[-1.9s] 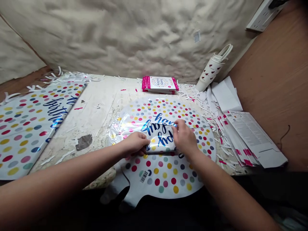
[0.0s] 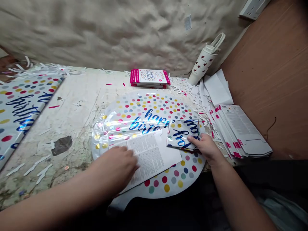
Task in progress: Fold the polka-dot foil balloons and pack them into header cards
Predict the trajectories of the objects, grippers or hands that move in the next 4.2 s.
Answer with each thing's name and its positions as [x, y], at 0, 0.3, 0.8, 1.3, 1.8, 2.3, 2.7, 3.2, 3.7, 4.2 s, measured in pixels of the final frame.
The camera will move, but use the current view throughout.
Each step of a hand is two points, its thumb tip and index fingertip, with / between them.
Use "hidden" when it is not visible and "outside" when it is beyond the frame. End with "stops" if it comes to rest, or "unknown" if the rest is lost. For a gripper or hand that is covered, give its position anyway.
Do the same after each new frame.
polka-dot foil birthday balloon: [183, 135] [187, 138] [180, 149] hidden hidden hidden hidden hidden hidden hidden
white and pink header card sleeve: hidden [143, 165] [141, 167] [146, 164] [160, 144] [160, 149] [167, 174] [170, 176] [172, 176] [175, 176]
right hand: [189, 137]/[188, 134] [191, 143]/[191, 141] [180, 140]/[179, 140] [174, 141]/[174, 140] [173, 139]/[174, 121] [178, 128]/[177, 124] [154, 148]/[150, 149] [158, 150]/[155, 154] [161, 146]/[159, 150] [161, 149]/[159, 152]

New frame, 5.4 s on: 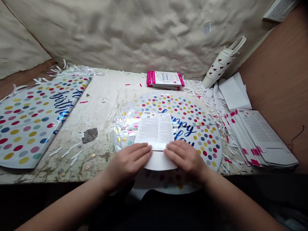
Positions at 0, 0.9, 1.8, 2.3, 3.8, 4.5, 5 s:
white and pink header card sleeve: [156, 136] [155, 129] [159, 133] [180, 129] [172, 140] [171, 68] [167, 74]
left hand: [144, 160]/[154, 156] [149, 152]/[148, 162] [149, 137]/[145, 135] [165, 127]/[162, 135] [164, 117]/[169, 119] [179, 76]/[185, 74] [166, 80]/[164, 75]
right hand: [173, 159]/[164, 154] [161, 153]/[155, 144] [179, 162]/[181, 162] [164, 154]/[164, 135] [197, 147]/[193, 127] [233, 135]/[236, 127] [243, 158]/[244, 148]

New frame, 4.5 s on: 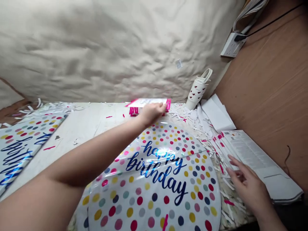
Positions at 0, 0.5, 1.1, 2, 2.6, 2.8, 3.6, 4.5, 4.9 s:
polka-dot foil birthday balloon: [156, 173] [156, 173] [156, 173] [159, 174] [157, 174] [160, 146] [155, 145] [133, 149] [133, 149]
left hand: [159, 110]/[166, 107] [150, 111]/[148, 105] outside outside/[114, 201] outside/[126, 205] unknown
right hand: [228, 168]/[228, 156] [247, 201]/[244, 185] outside outside [216, 203]/[202, 187] [204, 154]/[202, 159] [179, 173]/[182, 155] [111, 197]/[96, 173] [110, 186]/[112, 178]

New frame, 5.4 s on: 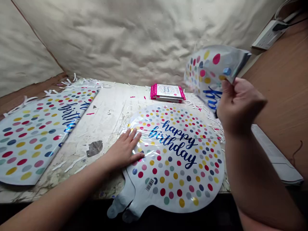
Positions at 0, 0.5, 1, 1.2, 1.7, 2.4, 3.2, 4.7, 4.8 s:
polka-dot foil birthday balloon: [214, 77] [164, 156] [164, 157] [166, 155] [164, 153] [157, 145] [176, 172] [186, 161] [191, 158]
white and pink header card sleeve: [274, 157] [274, 157] [274, 157] [274, 157] [274, 157] [274, 157] [274, 157] [281, 146] [232, 132]
left hand: [144, 155]/[141, 134] [157, 144]/[165, 139] [166, 135]/[165, 123] [166, 133]/[168, 122] [176, 154]/[181, 142] [168, 180]/[165, 155] [161, 176]/[175, 167] [167, 156]/[168, 154] unknown
right hand: [219, 89]/[217, 86] [176, 181]/[167, 178] [180, 182]/[171, 178] [185, 177]/[176, 175] [193, 156]/[194, 165] [183, 148]/[179, 139] [188, 178]/[181, 170] [253, 140]/[252, 136] [220, 150]/[213, 137]

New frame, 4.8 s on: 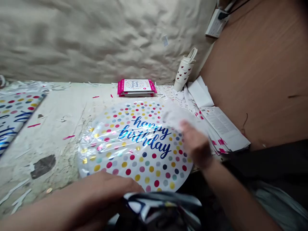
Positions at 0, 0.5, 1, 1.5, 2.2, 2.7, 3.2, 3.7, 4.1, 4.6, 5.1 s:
polka-dot foil birthday balloon: [154, 152] [168, 142] [175, 142] [170, 154] hidden hidden hidden hidden hidden hidden hidden
white and pink header card sleeve: [182, 119] [138, 165] [134, 175] [132, 175] [132, 173] [146, 162] [145, 178] [147, 182] [142, 174] [150, 173] [133, 154]
right hand: [183, 137]/[177, 126] [170, 148]/[169, 147] [177, 146]/[177, 144] [171, 158]/[168, 150] [159, 151]/[159, 148] [162, 136]/[161, 129] [141, 156]/[137, 158] [146, 160]/[145, 167] [179, 131]/[177, 131] [179, 135]/[173, 132] [147, 163]/[132, 158]

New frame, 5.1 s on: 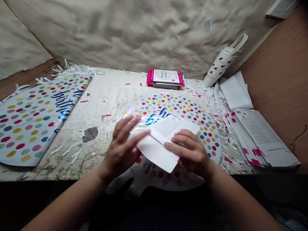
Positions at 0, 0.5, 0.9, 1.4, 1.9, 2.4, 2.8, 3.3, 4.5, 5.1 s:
white and pink header card sleeve: [167, 140] [159, 134] [149, 128] [153, 130] [165, 134] [183, 139] [198, 145] [185, 90] [169, 76] [169, 76]
polka-dot foil birthday balloon: [168, 112] [168, 112] [168, 112] [168, 112] [168, 112] [168, 112] [168, 112] [168, 112] [170, 132] [169, 136]
left hand: [146, 147]/[148, 137] [155, 159]/[155, 161] [152, 150]/[148, 145] [153, 152]/[153, 160] [153, 143]/[152, 146] [151, 134]/[147, 136] [169, 149]/[168, 148] [166, 104]/[173, 96] [167, 175]/[161, 170] [165, 165]/[165, 165]
right hand: [177, 151]/[164, 144] [169, 159]/[168, 161] [163, 153]/[153, 146] [162, 150]/[158, 142] [158, 159]/[156, 148] [198, 174]/[202, 176] [192, 144]/[189, 125] [216, 106]/[208, 104] [197, 177]/[184, 168] [173, 163]/[171, 168]

